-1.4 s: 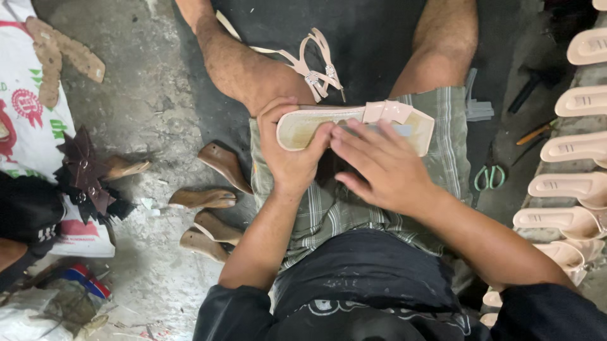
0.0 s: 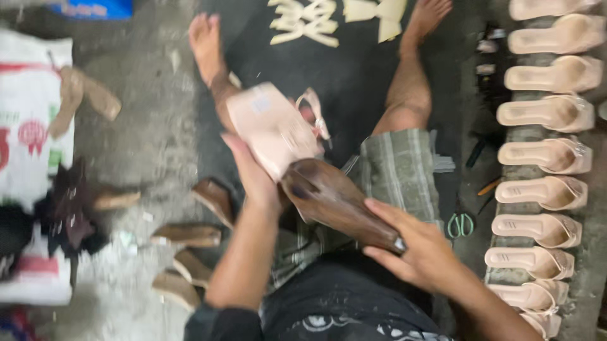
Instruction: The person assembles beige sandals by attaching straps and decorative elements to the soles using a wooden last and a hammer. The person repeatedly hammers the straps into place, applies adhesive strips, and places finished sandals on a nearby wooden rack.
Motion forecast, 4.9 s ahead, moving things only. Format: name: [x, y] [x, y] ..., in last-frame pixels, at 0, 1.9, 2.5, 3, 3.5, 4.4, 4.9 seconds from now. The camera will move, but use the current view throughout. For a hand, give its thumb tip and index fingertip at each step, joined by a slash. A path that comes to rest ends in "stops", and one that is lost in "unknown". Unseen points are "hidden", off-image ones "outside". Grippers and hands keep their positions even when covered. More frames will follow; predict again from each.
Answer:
dark wooden shoe last with white label: [341, 204] [383, 281] [384, 189] [358, 167] [359, 208] [322, 113] [336, 153]
beige sandal sole: hidden hidden [284, 173] [343, 161] [348, 192] [315, 106] [331, 146]
left hand: [214, 137]/[287, 101] [425, 227]/[435, 193] [251, 166]/[296, 147] [318, 147]/[357, 142] [325, 170]/[377, 178] [323, 95]/[316, 92] [337, 124]/[329, 119]
right hand: [368, 253]/[368, 201] outside [399, 219]/[406, 187] [386, 201]/[387, 170] [384, 152]/[381, 142] unknown

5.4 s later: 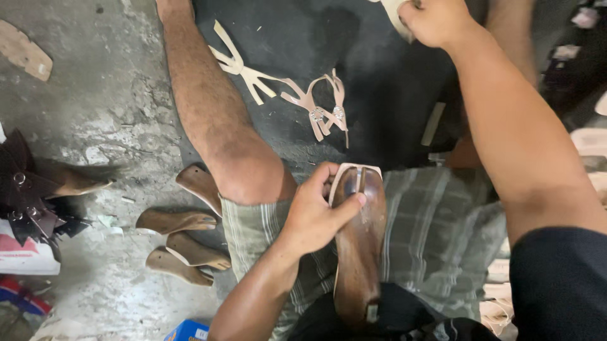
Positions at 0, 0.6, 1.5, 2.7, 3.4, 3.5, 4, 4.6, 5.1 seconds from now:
dark wooden shoe last with white label: [359, 244] outside outside outside outside outside outside outside outside
beige sandal sole: [353, 232] outside outside outside outside outside outside outside outside
beige strap with rhinestone buckle: [381, 150] outside outside outside outside outside outside outside outside
left hand: [362, 198]/[351, 178] [425, 334]/[432, 294] outside/[421, 326] outside outside outside outside outside outside

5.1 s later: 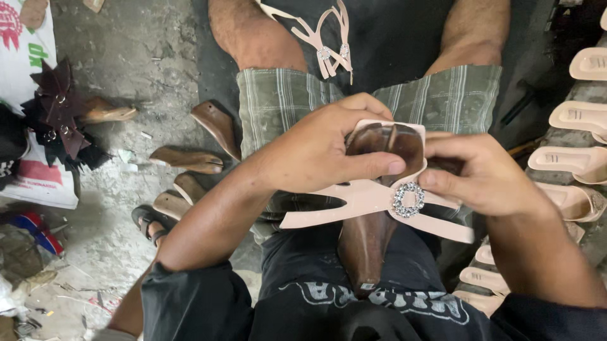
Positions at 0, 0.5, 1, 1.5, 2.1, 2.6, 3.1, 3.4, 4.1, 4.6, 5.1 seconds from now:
dark wooden shoe last with white label: [375, 208] [364, 183] [329, 185] [330, 205] [408, 213] [416, 224] [419, 230] [420, 228] [376, 189] [341, 187] [381, 182]
beige sandal sole: [377, 189] [367, 164] [358, 175] [353, 185] [382, 191] [401, 196] [402, 203] [402, 203] [374, 169] [371, 182] [426, 183]
beige strap with rhinestone buckle: [387, 198] [372, 162] [324, 155] [321, 219] [434, 179] [448, 191] [450, 203] [450, 201] [392, 169] [335, 179] [395, 176]
left hand: [384, 163]/[389, 141] [348, 202]/[351, 160] [296, 151]/[347, 156] [309, 192]/[358, 181] [372, 190]/[380, 184] [380, 195]/[382, 197] [389, 225]/[382, 180] [400, 190]/[389, 185] [387, 183]/[390, 142] [327, 184]/[354, 145] [343, 177]/[353, 97]
right hand: [424, 177]/[404, 159] [437, 155]/[418, 145] [394, 189]/[385, 190] [362, 234]/[354, 194] [420, 103]/[422, 119] [468, 102]/[471, 136] [468, 117]/[478, 147] [469, 119]/[479, 146] [440, 113]/[447, 93] [398, 189]/[398, 195] [418, 203]/[391, 141]

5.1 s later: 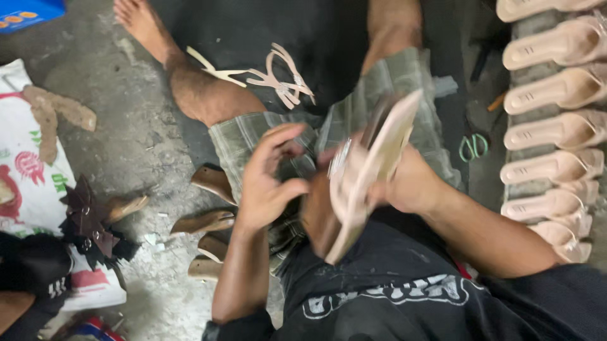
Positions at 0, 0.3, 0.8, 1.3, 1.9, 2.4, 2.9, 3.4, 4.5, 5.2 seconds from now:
beige sandal sole: [375, 175] [317, 133] [265, 130] [310, 101] [323, 92] [320, 90] [323, 84] [322, 78] [322, 84] [314, 102]
beige strap with rhinestone buckle: [346, 180] [317, 125] [273, 123] [320, 93] [338, 86] [335, 86] [340, 80] [340, 74] [340, 81] [323, 95]
cobbler's hammer with wooden handle: hidden hidden [435, 133] [474, 79] [430, 53] [349, 57] [379, 109] [329, 92] [454, 106] [483, 93]
left hand: [306, 197]/[294, 126] [272, 164]/[243, 128] [231, 118]/[205, 109] [261, 102]/[240, 90] [280, 90]/[261, 82] [282, 86]/[264, 80] [285, 78]/[269, 72] [287, 72]/[270, 67] [280, 76]/[266, 73] [264, 101]/[246, 91]
right hand: [369, 196]/[336, 150] [349, 161]/[337, 157] [400, 144]/[402, 153] [437, 112]/[454, 87] [408, 111]/[398, 84] [374, 113]/[365, 83] [396, 130]/[383, 107] [383, 122]/[372, 99] [428, 134]/[423, 116] [442, 140]/[446, 118]

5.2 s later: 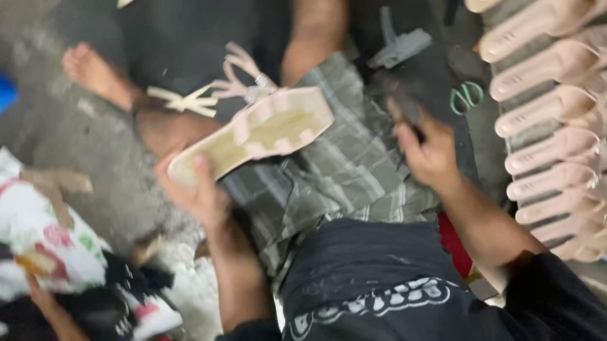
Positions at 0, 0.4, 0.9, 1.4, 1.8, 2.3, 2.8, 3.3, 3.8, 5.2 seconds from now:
dark wooden shoe last with white label: hidden hidden hidden hidden hidden [228, 146] hidden hidden hidden [337, 232]
beige sandal sole: [254, 134] [243, 146] [242, 150] [244, 149] [246, 147] [252, 146] [239, 147] [243, 144] [268, 161] outside
beige strap with rhinestone buckle: [261, 125] [245, 137] [246, 141] [251, 140] [253, 137] [267, 136] [259, 136] [264, 135] [271, 162] outside
gray adhesive strip: [343, 42] [343, 42] [343, 42] [350, 52] [356, 60] [361, 54] [278, 132] [270, 137] [259, 151] hidden
left hand: [200, 156]/[180, 150] [191, 161]/[169, 157] [188, 161]/[169, 160] [191, 163]/[170, 162] [192, 162]/[171, 160] [202, 159]/[183, 152] [219, 149]/[197, 144] [224, 146]/[200, 143] [200, 161]/[198, 145] [275, 104]/[271, 80]
right hand: [403, 129]/[401, 105] [396, 111]/[405, 97] [343, 33]/[353, 33] [337, 39]/[337, 38] [345, 56]/[354, 61] [373, 55]/[369, 47] [271, 132]/[268, 125] [272, 141]/[270, 129] [341, 130]/[337, 113] [546, 307]/outside

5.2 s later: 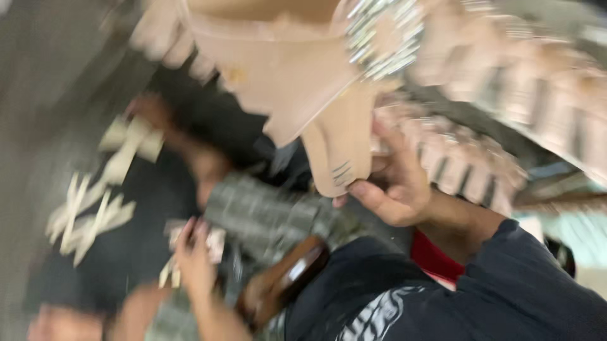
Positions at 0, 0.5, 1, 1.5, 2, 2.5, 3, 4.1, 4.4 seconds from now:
dark wooden shoe last with white label: [285, 282] [285, 282] [285, 282] [257, 263] [231, 245] [233, 263] [249, 286] [185, 304] [191, 303]
beige sandal sole: hidden hidden hidden [187, 270] [167, 298] [211, 268] [229, 285] [175, 305] [181, 301]
cream-backed multi-pronged strap: [98, 225] [98, 225] [98, 225] [98, 225] [98, 225] hidden hidden [141, 210] [159, 182]
left hand: [198, 224]/[190, 213] [195, 216]/[193, 210] [198, 216]/[195, 210] [214, 294]/[182, 233] [141, 339]/[177, 273] [185, 286]/[221, 239] [182, 304]/[217, 252] [164, 294]/[160, 293] [159, 288]/[156, 282]
right hand: [361, 186]/[363, 128] outside outside [310, 231]/[296, 212] [264, 247]/[240, 224] [213, 235]/[199, 230] [211, 226]/[201, 222] [79, 226]/[81, 232] [123, 200]/[102, 211]

